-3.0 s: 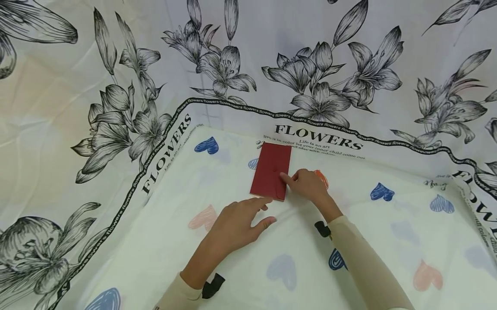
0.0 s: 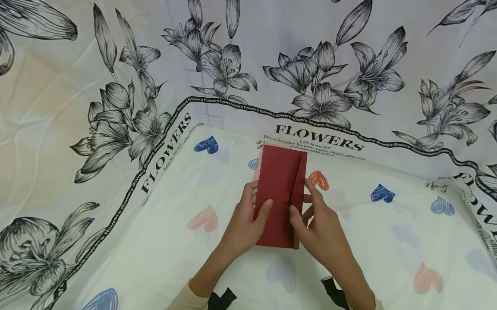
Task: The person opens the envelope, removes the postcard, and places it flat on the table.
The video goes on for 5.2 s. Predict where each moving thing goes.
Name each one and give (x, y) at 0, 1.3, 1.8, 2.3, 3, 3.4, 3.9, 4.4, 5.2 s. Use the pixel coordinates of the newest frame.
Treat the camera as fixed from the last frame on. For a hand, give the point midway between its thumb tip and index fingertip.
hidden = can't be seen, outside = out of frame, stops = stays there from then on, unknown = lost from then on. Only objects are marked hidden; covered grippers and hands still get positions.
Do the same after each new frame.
red envelope: (280, 196) (275, 190) (281, 195) (276, 193) (257, 188) (252, 187) (253, 190) (257, 192) (263, 195)
green postcard with three lines of text: hidden (292, 200) (295, 206) (296, 206) (311, 194) (322, 186) (325, 184) (326, 186) (327, 189)
left hand: (266, 194) (254, 186) (261, 193) (256, 192) (237, 185) (231, 184) (232, 185) (235, 187) (241, 188)
right hand: (293, 194) (307, 198) (295, 206) (300, 204) (328, 193) (338, 186) stops

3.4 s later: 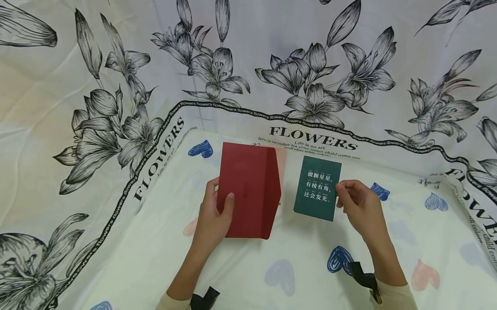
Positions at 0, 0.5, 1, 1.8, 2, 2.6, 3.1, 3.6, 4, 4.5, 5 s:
red envelope: (247, 190) (249, 194) (252, 195) (258, 198) (264, 198) (273, 203) (274, 205) (275, 206) (275, 206) (260, 212) (237, 209)
left hand: (226, 188) (227, 190) (230, 191) (236, 192) (242, 192) (254, 198) (261, 202) (261, 200) (262, 201) (251, 207) (226, 206)
right hand: (333, 187) (334, 182) (334, 186) (334, 184) (316, 186) (289, 205) (288, 207) (289, 206) (288, 207) (274, 215) (277, 207)

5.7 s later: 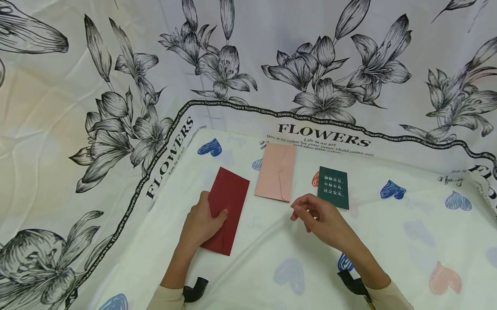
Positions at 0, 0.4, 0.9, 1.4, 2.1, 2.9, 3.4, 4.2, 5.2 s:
pink envelope: (276, 171) (276, 171) (276, 171) (276, 171) (274, 171) (280, 180) (276, 192) (283, 201) (284, 203)
left hand: (213, 205) (209, 208) (206, 212) (206, 204) (231, 216) (249, 209) (255, 205) (266, 211) (266, 211)
right hand: (289, 210) (289, 209) (289, 207) (294, 188) (284, 189) (293, 201) (292, 222) (295, 207) (300, 204)

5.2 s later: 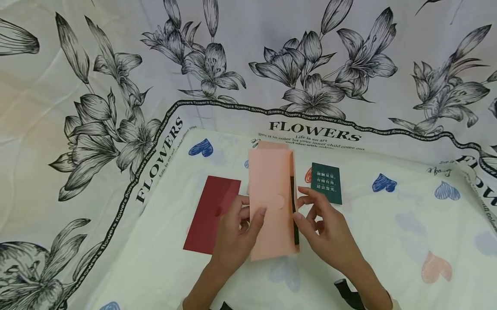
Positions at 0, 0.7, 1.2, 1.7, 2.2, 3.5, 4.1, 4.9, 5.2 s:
pink envelope: (273, 203) (271, 198) (273, 200) (274, 201) (276, 200) (265, 197) (258, 195) (250, 197) (252, 199)
green postcard with four lines of text: (294, 210) (289, 207) (291, 211) (291, 213) (297, 213) (296, 205) (307, 206) (342, 204) (357, 202)
left hand: (257, 211) (249, 204) (249, 204) (249, 204) (257, 208) (245, 205) (234, 200) (224, 196) (227, 197)
right hand: (291, 203) (310, 199) (318, 196) (305, 203) (298, 205) (312, 200) (326, 197) (361, 197) (376, 199)

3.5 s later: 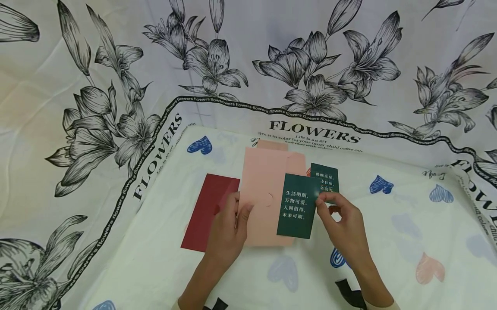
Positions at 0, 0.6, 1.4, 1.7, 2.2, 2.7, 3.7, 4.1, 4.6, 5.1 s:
pink envelope: (267, 197) (260, 195) (252, 197) (254, 199) (259, 207) (264, 215) (265, 214) (266, 215) (267, 216) (276, 218)
green postcard with four lines of text: (298, 206) (309, 206) (343, 205) (357, 203) (371, 201) (371, 194) (362, 192) stops
left hand: (246, 204) (236, 199) (225, 195) (228, 196) (241, 201) (247, 207) (246, 205) (248, 206) (249, 207) (259, 210)
right hand: (313, 201) (327, 198) (361, 199) (375, 200) (388, 198) (387, 189) (379, 186) (378, 188) (373, 188) (314, 207)

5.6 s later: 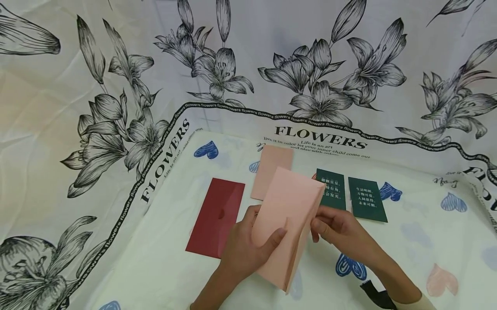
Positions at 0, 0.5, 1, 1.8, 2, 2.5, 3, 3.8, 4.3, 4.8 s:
pink envelope: (284, 227) (288, 228) (288, 226) (274, 224) (259, 222) (216, 208) (216, 211) (218, 217) stops
left hand: (272, 221) (274, 222) (275, 224) (266, 222) (250, 214) (207, 206) (203, 206) (203, 208) (208, 209) (211, 212)
right hand: (304, 222) (306, 225) (298, 218) (280, 224) (277, 231) (289, 216) (291, 217) (294, 206) (287, 201) (285, 186)

